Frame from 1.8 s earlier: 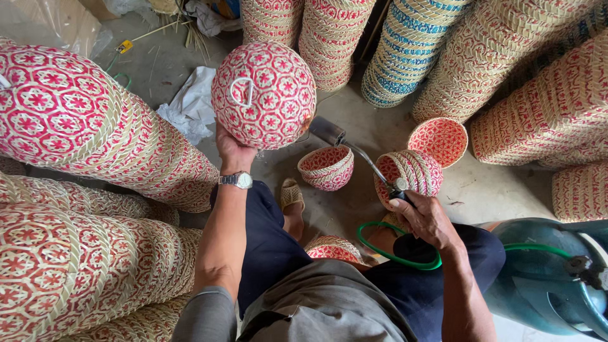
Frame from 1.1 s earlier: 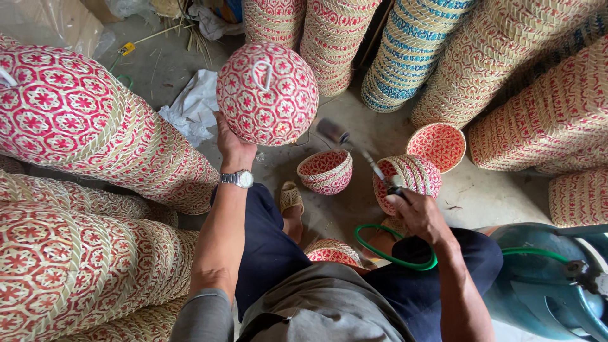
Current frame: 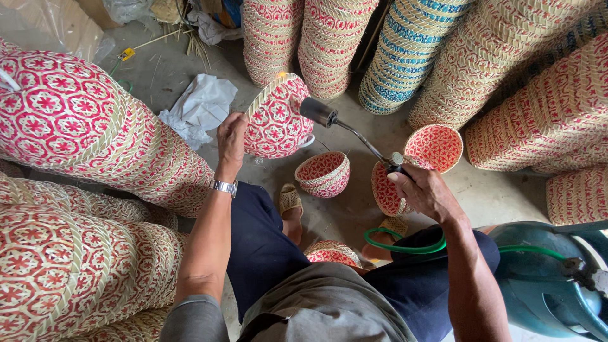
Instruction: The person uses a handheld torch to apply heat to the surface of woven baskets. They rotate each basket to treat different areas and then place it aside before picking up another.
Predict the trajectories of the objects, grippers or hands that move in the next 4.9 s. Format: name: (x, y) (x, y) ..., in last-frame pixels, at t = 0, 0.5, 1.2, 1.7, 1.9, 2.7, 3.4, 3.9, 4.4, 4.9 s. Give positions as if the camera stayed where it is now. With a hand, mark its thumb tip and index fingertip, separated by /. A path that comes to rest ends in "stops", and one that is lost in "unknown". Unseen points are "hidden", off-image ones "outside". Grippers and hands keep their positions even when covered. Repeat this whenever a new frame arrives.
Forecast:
handheld gas torch with green hose: (363, 141) (356, 146) (348, 155) (350, 162) (373, 161) (374, 134) (364, 124) (355, 130) (394, 121) (378, 140)
pink patterned woven basket with white loop: (276, 117) (277, 112) (265, 109) (271, 108) (276, 107) (266, 99) (298, 123) (311, 137) (346, 181) (334, 204)
left hand: (243, 117)/(248, 125) (246, 124)/(253, 119) (238, 125)/(244, 120) (232, 125)/(239, 118) (230, 122)/(239, 111) (277, 151)/(284, 141) (298, 176)/(303, 166) (322, 187)/(328, 175) (332, 186)/(315, 158) (295, 190)/(299, 191)
right hand: (391, 176)/(397, 183) (384, 184)/(389, 183) (378, 196)/(386, 196) (387, 196)/(394, 202) (401, 190)/(406, 205) (405, 174)/(408, 182) (383, 166)/(387, 174) (360, 174)/(374, 174) (385, 175)/(394, 173) (383, 187)/(393, 187)

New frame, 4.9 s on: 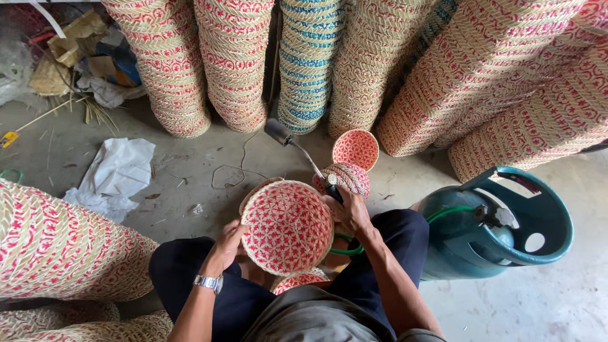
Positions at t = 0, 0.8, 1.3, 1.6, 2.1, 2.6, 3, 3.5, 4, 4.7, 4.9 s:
handheld gas torch with green hose: (307, 157) (269, 187) (271, 178) (250, 192) (272, 173) (297, 192) (281, 163) (276, 198) (267, 199) (313, 135) (315, 136)
pink patterned woven basket with white loop: (287, 228) (230, 154) (199, 151) (212, 154) (220, 158) (200, 155) (231, 163) (241, 166) (247, 167) (271, 190) (272, 201)
left hand: (246, 226)/(251, 225) (219, 198)/(207, 184) (200, 198)/(178, 189) (210, 199)/(189, 190) (215, 202)/(198, 192) (190, 196)/(177, 187) (204, 194)/(198, 181) (213, 191)/(210, 181) (221, 197)/(207, 181) (237, 219)/(228, 204) (274, 242)/(249, 213)
right hand: (324, 198)/(333, 196) (297, 217)/(303, 206) (296, 212)/(304, 204) (280, 217)/(287, 208) (292, 209)/(301, 204) (322, 225)/(327, 224) (305, 200)/(311, 197) (307, 221)/(312, 211) (296, 221)/(301, 211) (311, 188)/(326, 188) (311, 186)/(324, 187)

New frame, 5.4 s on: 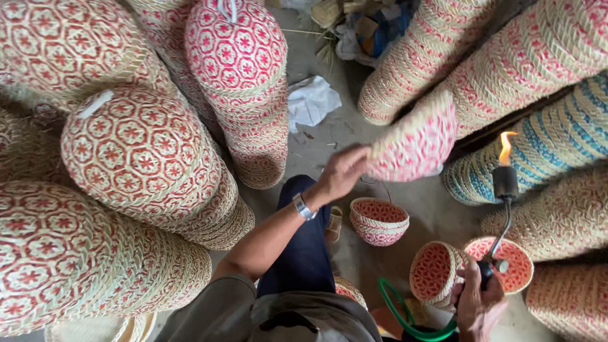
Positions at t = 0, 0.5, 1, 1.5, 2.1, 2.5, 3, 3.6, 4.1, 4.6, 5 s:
handheld gas torch with green hose: (506, 226) (474, 221) (469, 225) (484, 225) (492, 221) (479, 209) (473, 199) (464, 211) (452, 210) (458, 216) (457, 216)
pink patterned woven basket with white loop: (413, 139) (223, 17) (229, 28) (253, 27) stops
pink patterned woven basket with white loop: (379, 218) (379, 218) (379, 218) (379, 218) (379, 218) (378, 208) (403, 204) (383, 153) (364, 147) (365, 144) (367, 131)
red patterned woven basket: (379, 234) (379, 234) (379, 234) (379, 234) (379, 234) (379, 234) (417, 227) (437, 244) stops
left hand: (365, 160)/(373, 152) (193, 44)/(199, 34) (230, 52)/(187, 45) (337, 146)/(325, 122) (380, 230)/(384, 211) (379, 225)/(385, 213) (411, 219)/(403, 220) (367, 129)/(362, 137) (342, 113)/(334, 127) (327, 107)/(340, 112) (324, 114)/(341, 114)
right hand: (474, 264)/(462, 272) (447, 263)/(443, 272) (443, 267)/(440, 274) (457, 269)/(458, 284) (472, 261)/(470, 269) (463, 251)/(463, 257) (455, 239)/(459, 242) (469, 260)/(469, 274) (467, 265)/(471, 275) (471, 273)/(475, 283) (464, 272)/(466, 282)

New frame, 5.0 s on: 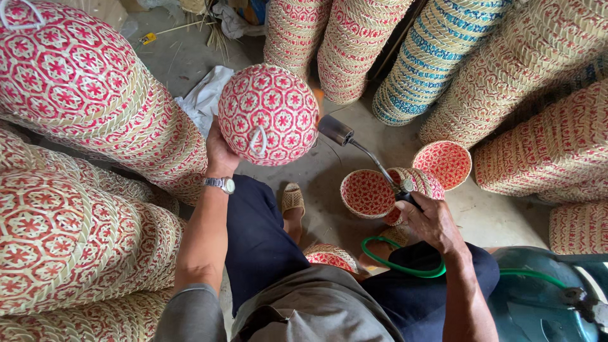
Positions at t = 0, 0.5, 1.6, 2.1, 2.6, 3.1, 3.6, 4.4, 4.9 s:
handheld gas torch with green hose: (373, 159) (349, 177) (381, 157) (364, 158) (350, 163) (364, 165) (367, 169) (364, 171) (390, 156)
pink patterned woven basket with white loop: (268, 114) (275, 104) (285, 129) (294, 126) (291, 127) (278, 115) (275, 111) (274, 107) (297, 120)
left hand: (215, 117)/(233, 108) (230, 125)/(245, 111) (246, 121)/(242, 140) (269, 135)/(274, 138) (264, 133)/(271, 127) (245, 129)/(255, 126) (236, 128)/(247, 121) (237, 123)/(244, 120) (263, 118)/(268, 116)
right hand: (398, 206)/(404, 213) (380, 216)/(385, 215) (401, 195)/(403, 204) (389, 197)/(395, 194) (378, 202)/(383, 197) (385, 207)/(390, 208) (390, 206)/(392, 209) (390, 204)/(396, 217) (412, 190)/(415, 206)

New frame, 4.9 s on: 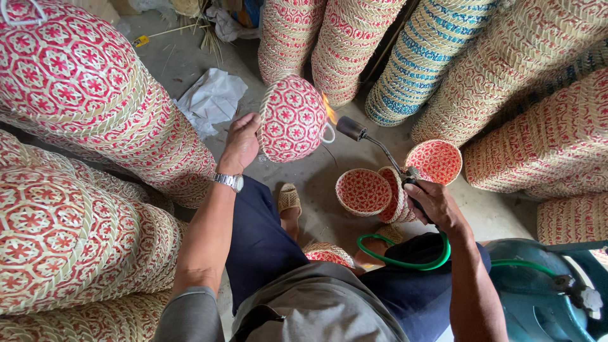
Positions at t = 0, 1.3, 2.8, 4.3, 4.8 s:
handheld gas torch with green hose: (385, 152) (377, 122) (333, 166) (365, 164) (349, 164)
pink patterned woven basket with white loop: (292, 119) (314, 124) (321, 144) (296, 122) (317, 129)
left hand: (258, 116)/(264, 115) (317, 178)/(318, 172) (291, 171)/(295, 161) (281, 161)/(268, 146) (291, 159)/(285, 149)
right hand: (407, 186)/(410, 201) (374, 164)/(387, 165) (355, 202)/(359, 191) (373, 207)/(380, 206) (363, 202)/(367, 198)

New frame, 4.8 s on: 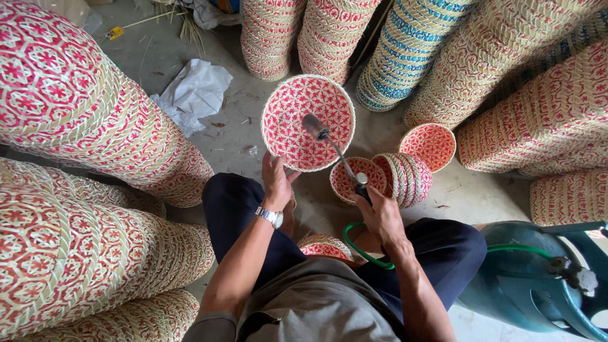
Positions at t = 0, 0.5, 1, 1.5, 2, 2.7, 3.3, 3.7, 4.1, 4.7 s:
handheld gas torch with green hose: (342, 159) (373, 146) (362, 159) (398, 157) (407, 134) (423, 131) (391, 136) (385, 139) (386, 145) (400, 134)
pink patterned woven basket with white loop: (308, 123) (311, 128) (318, 129) (309, 131) (344, 168) (195, 30) outside outside outside outside
left hand: (283, 156)/(276, 145) (274, 137)/(270, 127) (282, 140)/(282, 132) (276, 147)/(272, 132) (308, 181)/(301, 170) (209, 112)/(210, 97) outside/(17, 100) (7, 84)/outside unknown
right hand: (358, 197)/(363, 192) (379, 191)/(381, 201) (372, 198)/(375, 203) (407, 201)/(407, 214) (382, 178)/(393, 173) (408, 170)/(409, 190) (384, 186)/(388, 198) (380, 191)/(383, 198) (380, 198)/(384, 205) (397, 185)/(401, 196)

